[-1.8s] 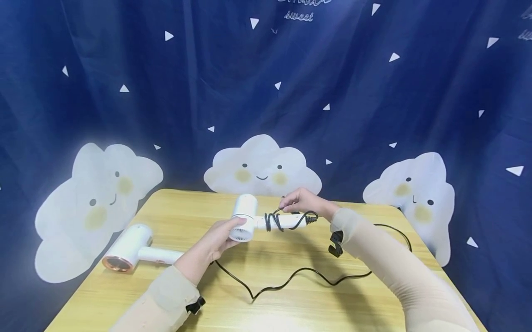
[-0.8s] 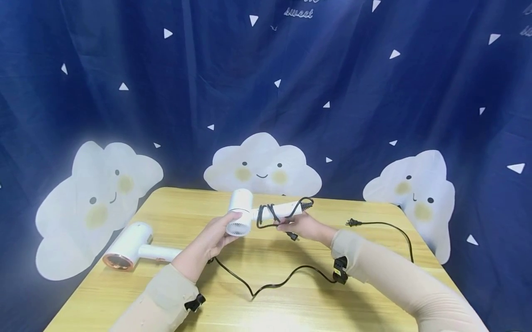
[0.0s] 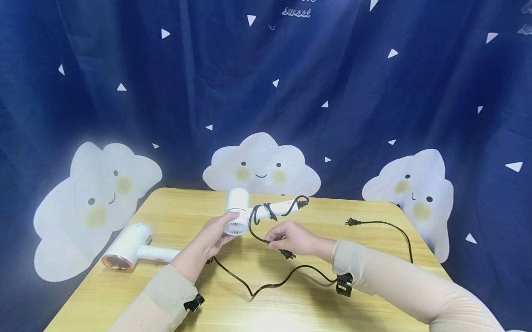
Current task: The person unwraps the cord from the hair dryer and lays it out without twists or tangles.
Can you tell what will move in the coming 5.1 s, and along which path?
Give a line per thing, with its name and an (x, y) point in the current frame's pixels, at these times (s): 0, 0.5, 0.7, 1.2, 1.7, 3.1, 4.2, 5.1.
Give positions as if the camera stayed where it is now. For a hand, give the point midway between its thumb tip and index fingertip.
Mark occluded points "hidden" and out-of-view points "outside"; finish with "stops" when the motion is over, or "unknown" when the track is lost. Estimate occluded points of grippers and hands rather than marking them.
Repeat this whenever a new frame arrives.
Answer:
black hair dryer power cord: (269, 211) (269, 212) (269, 211) (249, 211) (269, 211) (270, 211) (269, 211) (264, 210)
right hand: (265, 247) (263, 251) (261, 247) (261, 228) (268, 205) (279, 186) (282, 221) (280, 241)

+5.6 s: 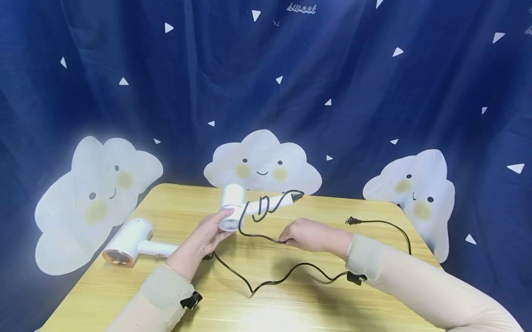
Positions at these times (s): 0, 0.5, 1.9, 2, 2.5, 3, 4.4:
right hand: (283, 248) (280, 234) (279, 178) (280, 176) (282, 175) (284, 180) (292, 211)

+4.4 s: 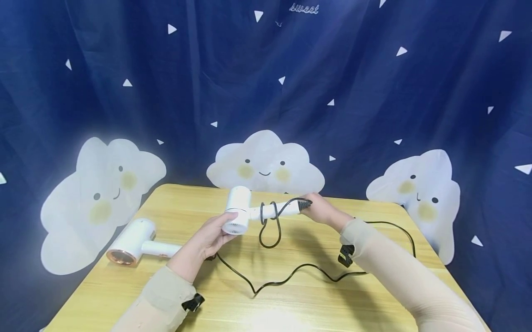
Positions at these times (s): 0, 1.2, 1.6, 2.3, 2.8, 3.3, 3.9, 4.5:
black hair dryer power cord: (275, 214) (258, 211) (251, 208) (258, 204) (276, 203) (280, 190) (278, 187) (273, 193)
right hand: (294, 212) (301, 222) (303, 215) (297, 186) (283, 168) (277, 145) (286, 141) (296, 167)

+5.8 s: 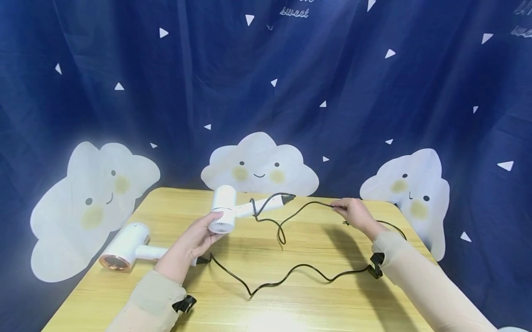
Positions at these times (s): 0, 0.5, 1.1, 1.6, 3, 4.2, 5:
black hair dryer power cord: (280, 225) (284, 234) (285, 240) stops
right hand: (331, 208) (341, 219) (346, 233) (348, 236) (354, 231) (320, 220) (292, 223)

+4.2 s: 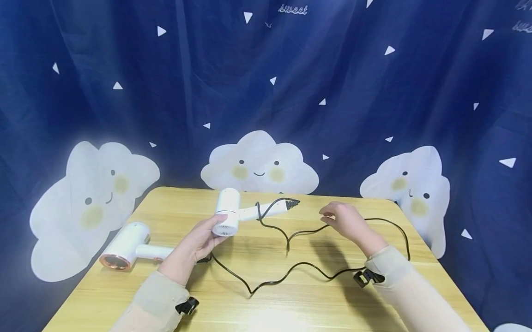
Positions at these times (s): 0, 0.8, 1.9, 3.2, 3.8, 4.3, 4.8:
black hair dryer power cord: (288, 240) (288, 240) (277, 226) (279, 200) (282, 192) (283, 197) (267, 200)
right hand: (320, 218) (292, 221) (277, 231) (289, 201) (295, 192) (295, 200) (290, 214)

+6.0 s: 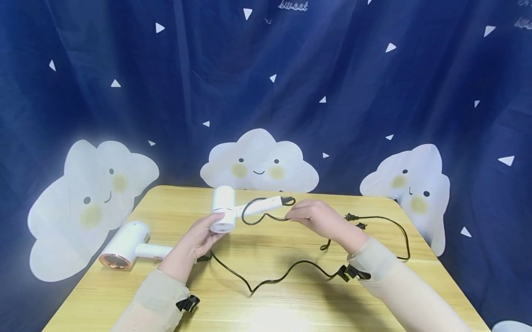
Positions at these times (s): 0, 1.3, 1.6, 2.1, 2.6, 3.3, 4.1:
white hair dryer: (224, 208) (227, 211) (227, 210) (223, 205) (210, 199) (190, 199) (183, 205)
black hair dryer power cord: (271, 217) (289, 178) (293, 181) (300, 191) (307, 195) (307, 203) (309, 206)
left hand: (221, 215) (224, 219) (223, 219) (218, 214) (203, 207) (186, 205) (179, 211)
right hand: (287, 221) (305, 180) (308, 183) (316, 192) (324, 199) (336, 203) (350, 203)

